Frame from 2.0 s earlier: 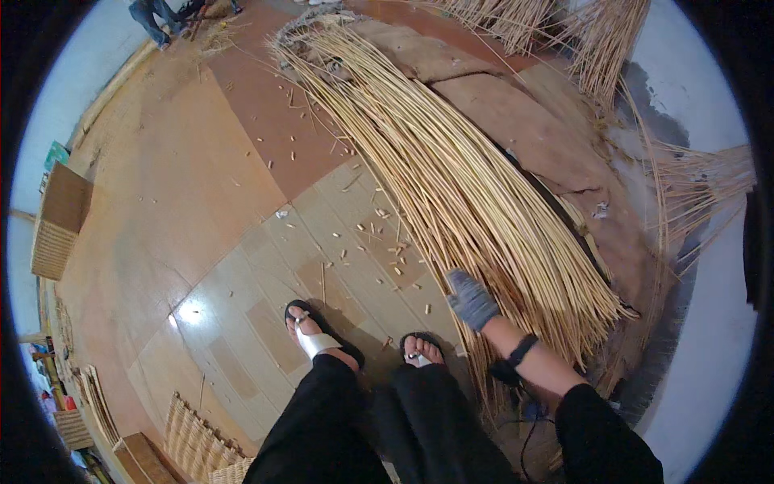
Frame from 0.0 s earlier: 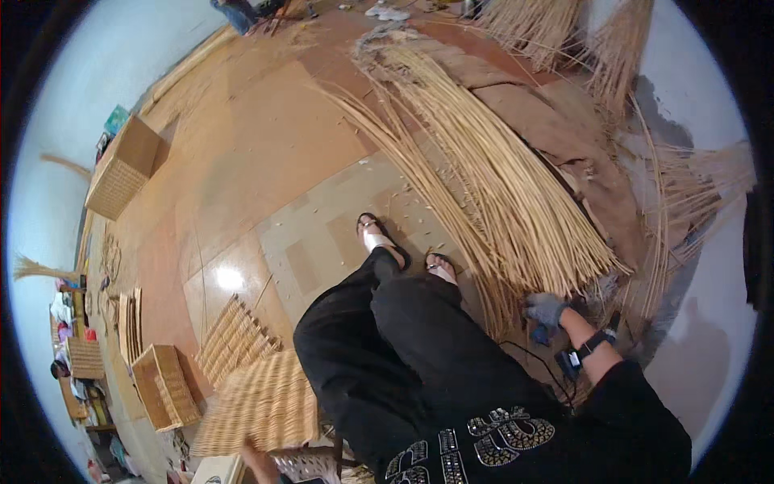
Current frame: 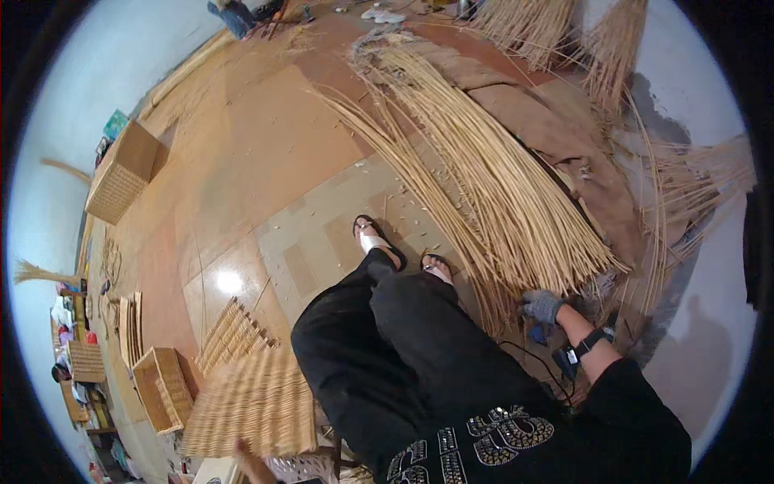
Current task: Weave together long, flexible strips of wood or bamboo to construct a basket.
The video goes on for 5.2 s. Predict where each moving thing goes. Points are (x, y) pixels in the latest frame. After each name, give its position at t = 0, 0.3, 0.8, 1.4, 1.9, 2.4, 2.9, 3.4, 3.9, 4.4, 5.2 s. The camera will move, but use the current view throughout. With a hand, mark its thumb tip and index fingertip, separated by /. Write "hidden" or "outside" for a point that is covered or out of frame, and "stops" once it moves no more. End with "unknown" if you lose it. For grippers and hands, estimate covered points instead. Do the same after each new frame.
large woven wicker panel: (256, 409) (182, 343) (278, 226) (182, 288) (247, 277) (270, 280) (258, 244) (290, 187) (330, 162) (382, 295) (361, 323)
left hand: (235, 438)/(243, 428) (147, 439)/(141, 419) (171, 180)/(173, 161) (567, 380)/(577, 371) (506, 404)/(520, 395) (514, 409)/(531, 399) (168, 192)/(175, 185) (217, 165)/(217, 163) (253, 118)/(250, 123) (266, 367)/(278, 357) (251, 337)/(216, 323)
right hand: (524, 311)/(524, 301) (534, 270)/(528, 264) (529, 262)/(521, 251) outside outside outside outside outside (207, 309)/(201, 311) (527, 357)/(516, 347) (503, 289)/(509, 291)

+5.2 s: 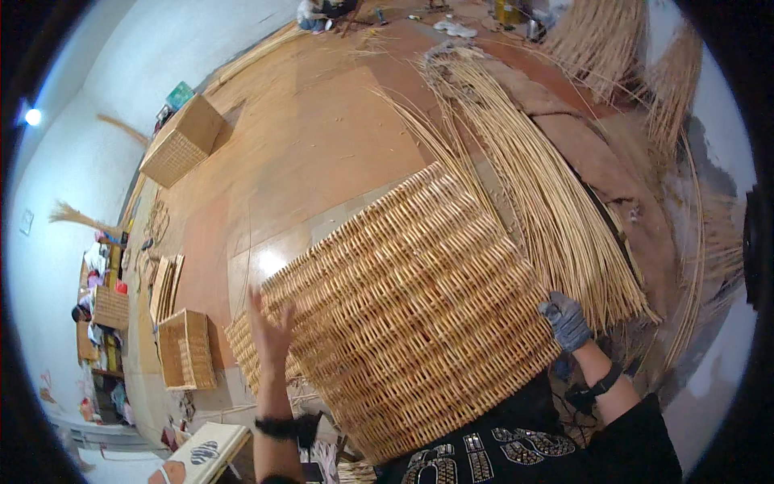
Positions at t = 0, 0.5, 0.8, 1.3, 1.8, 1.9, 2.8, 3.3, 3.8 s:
large woven wicker panel: (405, 315) (425, 298) (357, 217) (461, 174) (500, 225) (499, 219) (480, 265) (476, 264) (521, 270)
left hand: (299, 307)/(268, 287) (319, 243)/(310, 260) (191, 218)/(198, 254) (367, 245)/(360, 224) (416, 284)/(410, 276) (412, 281)/(406, 272) (395, 260)/(387, 235) (406, 264)/(400, 254) (447, 268)/(439, 260)
right hand: (542, 304)/(547, 307) (543, 299)/(542, 292) (527, 315)/(508, 294) (578, 178)/(570, 173) (579, 259)/(576, 254) (585, 250)/(579, 245) (582, 255)/(579, 242) (588, 249)/(585, 235) (604, 280)/(613, 262)

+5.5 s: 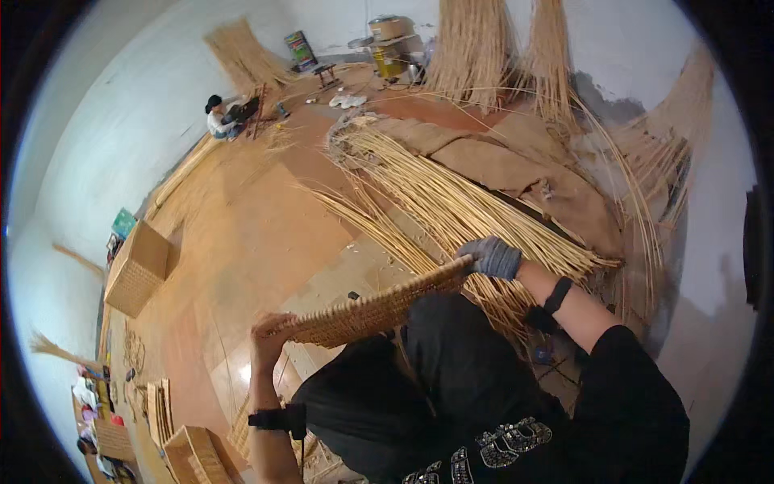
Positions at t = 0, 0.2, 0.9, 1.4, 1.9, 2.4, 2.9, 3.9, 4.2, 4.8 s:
large woven wicker panel: (375, 315) (394, 316) (419, 286) (408, 269) (255, 257) (373, 383) (342, 393) (389, 359) (376, 365) (376, 365)
small bundle of willow rods: (393, 242) (393, 242) (393, 242) (393, 242) (393, 242) (393, 242) (396, 240) (499, 121) (333, 90) (125, 328)
left hand: (304, 332)/(300, 320) (319, 341)/(314, 329) (346, 324)/(340, 315) (312, 297)/(306, 286) (68, 332)/(67, 315) (342, 387)/(319, 363) (415, 440)/(392, 407) (319, 318)/(316, 320) (417, 178)/(355, 144) (138, 343)/(146, 338)
right hand: (466, 270)/(466, 257) (484, 279)/(484, 269) (500, 239)/(499, 228) (510, 202)/(508, 191) (497, 79)/(479, 56) (484, 358)/(463, 342) (455, 323)/(470, 309) (520, 216)/(512, 221) (399, 322)/(400, 309) (362, 388)/(361, 358)

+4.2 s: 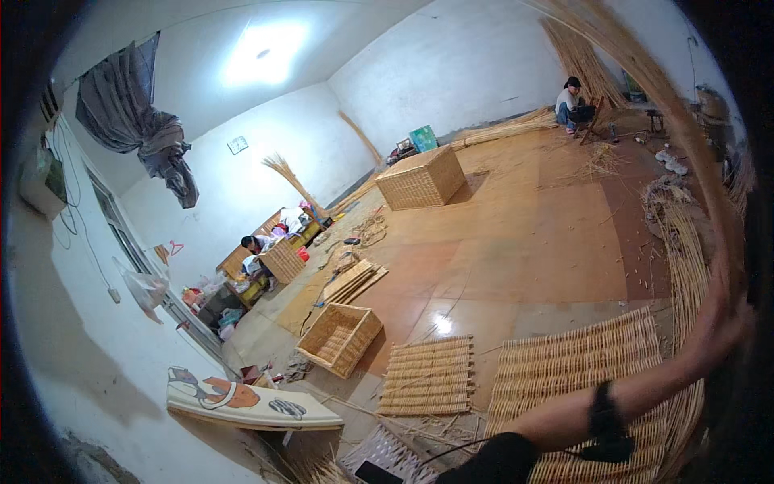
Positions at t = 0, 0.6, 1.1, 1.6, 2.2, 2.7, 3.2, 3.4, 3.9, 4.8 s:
small bundle of willow rods: (714, 181) (502, 224) (570, 278) (612, 360) (547, 304) (616, 285) (622, 290) (616, 279) (634, 282) (631, 280)
single willow rod 1: hidden hidden hidden (613, 351) (691, 269) hidden hidden hidden (715, 308) (703, 306)
left hand: (734, 297)/(719, 242) (562, 257)/(564, 259) (604, 345)/(597, 334) (602, 387)/(603, 383) (541, 339)/(540, 335) (620, 324)/(606, 328) (614, 328)/(609, 328) (616, 304)/(609, 307) (625, 319)/(617, 323) (625, 331)/(610, 333)
right hand: (645, 390)/(648, 381) (578, 414)/(593, 394) (579, 419)/(598, 406) (600, 428)/(598, 441) (673, 411)/(668, 414) (637, 440)/(631, 445) (679, 403)/(680, 401) (703, 331)/(707, 332) (670, 321)/(672, 326) (689, 313)/(676, 328)

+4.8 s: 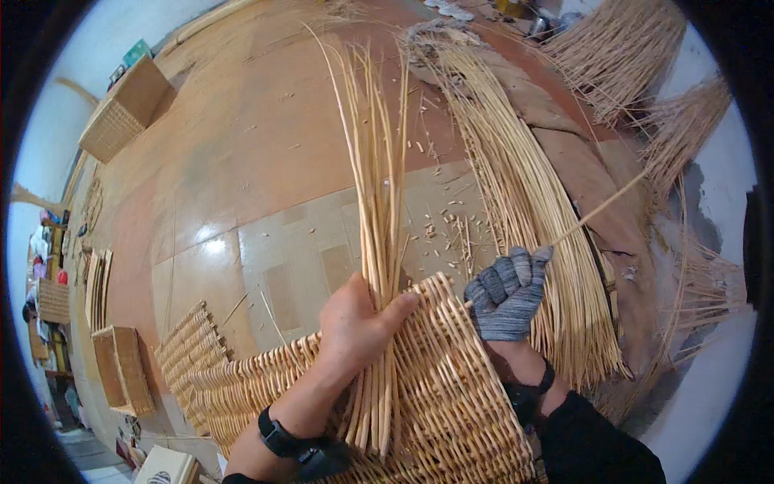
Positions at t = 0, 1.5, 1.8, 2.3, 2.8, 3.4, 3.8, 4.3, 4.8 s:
small bundle of willow rods: (381, 260) (364, 267) (368, 270) (367, 271) (364, 276) (353, 392) (335, 399) (331, 384) (339, 399)
single willow rod 1: (574, 226) (612, 245) stops
single willow rod 2: hidden (638, 286) (604, 274) (599, 264) (592, 370) (619, 259) stops
single willow rod 3: hidden hidden hidden hidden hidden hidden (643, 337) (618, 289) (628, 388)
left hand: (403, 298)/(373, 295) (386, 294)/(373, 285) (391, 292)/(375, 281) (387, 293)/(375, 284) (387, 285)/(379, 281) (394, 426)/(384, 406) (370, 434)/(365, 420) (379, 438)/(371, 425) (380, 426)/(373, 414)
right hand: (548, 248)/(526, 284) (593, 310)/(595, 308) (566, 301)/(565, 299) (563, 288)/(557, 291) (594, 341)/(575, 351) (540, 483)/(528, 468) (589, 344)/(589, 344) (525, 334)/(531, 328) (597, 379)/(585, 375)

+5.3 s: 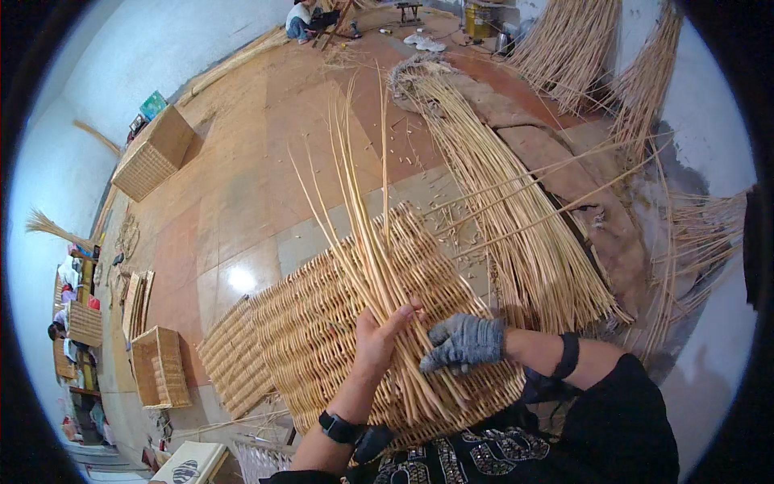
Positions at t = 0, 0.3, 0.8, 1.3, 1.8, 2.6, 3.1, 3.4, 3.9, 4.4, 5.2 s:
small bundle of willow rods: (381, 284) (365, 298) (345, 298) (343, 290) (372, 289) (361, 310) (355, 304) (353, 304) (354, 305) (377, 300) (372, 320)
single willow rod 4: hidden (407, 227) (558, 208) (528, 225) (556, 197) (532, 213) stops
single willow rod 5: hidden hidden hidden hidden hidden (560, 239) (558, 226) (551, 240) (557, 228) (559, 275) (551, 228)
left hand: (403, 306)/(406, 300) (391, 309)/(390, 302) (373, 324)/(368, 319) (372, 328)/(367, 322) (407, 324)/(403, 320) (381, 330)/(379, 326) (379, 334)/(371, 326) (385, 336)/(374, 325) (387, 336)/(379, 327) (409, 314)/(404, 308) (398, 339)/(396, 337)
right hand: (430, 365)/(446, 360) (445, 342)/(448, 339) (497, 254)/(503, 252) (470, 280)/(473, 274) (480, 262)/(483, 263) (510, 314)/(503, 313) (520, 253)/(520, 256) (480, 290)/(485, 287) (536, 251)/(524, 284) (525, 264)/(511, 277) (521, 302)/(523, 300)

